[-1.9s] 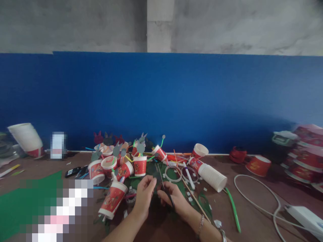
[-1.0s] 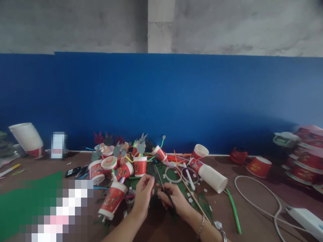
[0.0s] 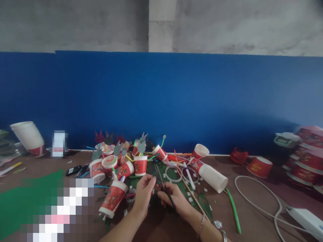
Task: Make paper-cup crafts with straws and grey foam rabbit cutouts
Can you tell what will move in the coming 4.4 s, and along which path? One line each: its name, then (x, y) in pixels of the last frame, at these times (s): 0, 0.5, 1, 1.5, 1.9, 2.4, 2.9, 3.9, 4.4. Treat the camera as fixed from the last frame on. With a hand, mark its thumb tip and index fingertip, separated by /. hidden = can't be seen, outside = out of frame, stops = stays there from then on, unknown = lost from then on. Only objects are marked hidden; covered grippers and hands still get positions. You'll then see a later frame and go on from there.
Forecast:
small dark foam cutout: (154, 176) (154, 175) (153, 174) (153, 174) (152, 174) (152, 174) (152, 173) (158, 182) (158, 182)

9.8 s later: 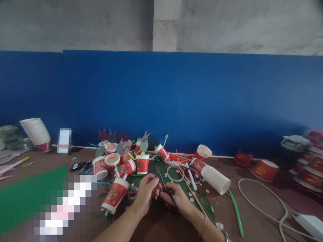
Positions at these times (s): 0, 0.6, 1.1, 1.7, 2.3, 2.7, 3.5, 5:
black-handled scissors: (165, 188) (165, 187) (165, 188) (165, 187) (165, 187) (165, 187) (165, 188) (162, 165)
small dark foam cutout: (159, 182) (159, 182) (160, 183) (160, 182) (160, 183) (160, 183) (160, 184) (163, 194)
left hand: (160, 178)/(156, 183) (161, 179)/(157, 184) (161, 180)/(156, 185) (161, 179)/(157, 185) (160, 178)/(157, 183) (161, 179)/(157, 184) (160, 181)/(155, 185) (164, 198)/(167, 192)
right hand: (157, 194)/(161, 197) (157, 195)/(162, 197) (159, 195)/(163, 197) (159, 195)/(163, 197) (158, 195)/(163, 198) (159, 196)/(163, 197) (159, 197)/(163, 197) (162, 170)/(161, 163)

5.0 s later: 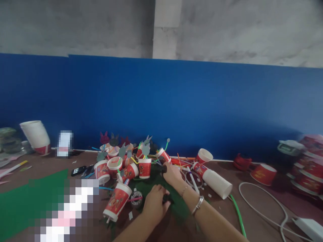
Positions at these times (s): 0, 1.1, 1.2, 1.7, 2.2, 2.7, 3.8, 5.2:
black-handled scissors: (164, 169) (158, 168) (158, 168) (171, 169) (159, 159) (150, 159) (149, 155) (164, 157)
red paper cup with yellow straw: (144, 168) (144, 168) (144, 168) (160, 167) (147, 163) (143, 160) (146, 162) (148, 165)
red paper cup with green straw and grey rabbit: (142, 153) (142, 153) (142, 153) (142, 153) (142, 153) (142, 153) (142, 152) (140, 160)
left hand: (167, 202)/(169, 196) (155, 186)/(151, 172) (155, 185)/(151, 172) (158, 181)/(153, 171) (150, 173)/(133, 165) (147, 176)/(141, 166) (150, 179)/(148, 171) (156, 180)/(147, 165)
right hand: (164, 174)/(163, 167) (163, 173)/(162, 167) (163, 173)/(162, 167) (169, 172)/(168, 173) (157, 164)/(153, 158) (150, 166)/(144, 156) (152, 159)/(151, 160) (169, 161)/(167, 162)

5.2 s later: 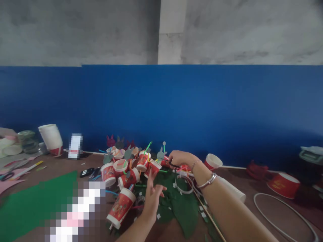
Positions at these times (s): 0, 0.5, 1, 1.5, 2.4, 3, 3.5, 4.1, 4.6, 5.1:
black-handled scissors: (170, 161) (184, 177) (174, 195) (172, 202) (173, 200) stops
larger dark grey foam piece: hidden (168, 177) (157, 177) (163, 183) (163, 182) (164, 182) (164, 182) (163, 183) (163, 182) (162, 185)
left hand: (161, 185)/(152, 169) (167, 186)/(166, 182) (159, 180)/(160, 193) (167, 187)/(166, 196) (168, 187)/(171, 189) (167, 187)/(172, 189) (169, 187)/(172, 190) (168, 188)/(170, 194) (166, 187)/(166, 193) (169, 189)/(168, 192)
right hand: (175, 166)/(172, 167) (175, 179)/(175, 173) (166, 199)/(166, 198) (163, 205)/(163, 204) (163, 203)/(166, 204) stops

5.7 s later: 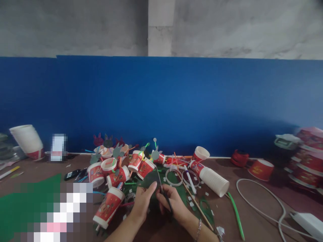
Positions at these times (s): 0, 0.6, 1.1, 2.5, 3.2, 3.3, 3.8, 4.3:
left hand: (158, 182)/(158, 186) (159, 183)/(158, 188) (155, 181)/(154, 185) (155, 180)/(157, 178) (154, 179)/(155, 178) (154, 179)/(156, 177) (152, 178)/(153, 181) (153, 179)/(154, 181)
right hand: (153, 195)/(158, 196) (154, 195)/(158, 196) (154, 193)/(158, 195) (156, 191)/(159, 194) (156, 192)/(159, 194) (156, 192)/(159, 194) (156, 192)/(160, 195) (158, 192)/(159, 185)

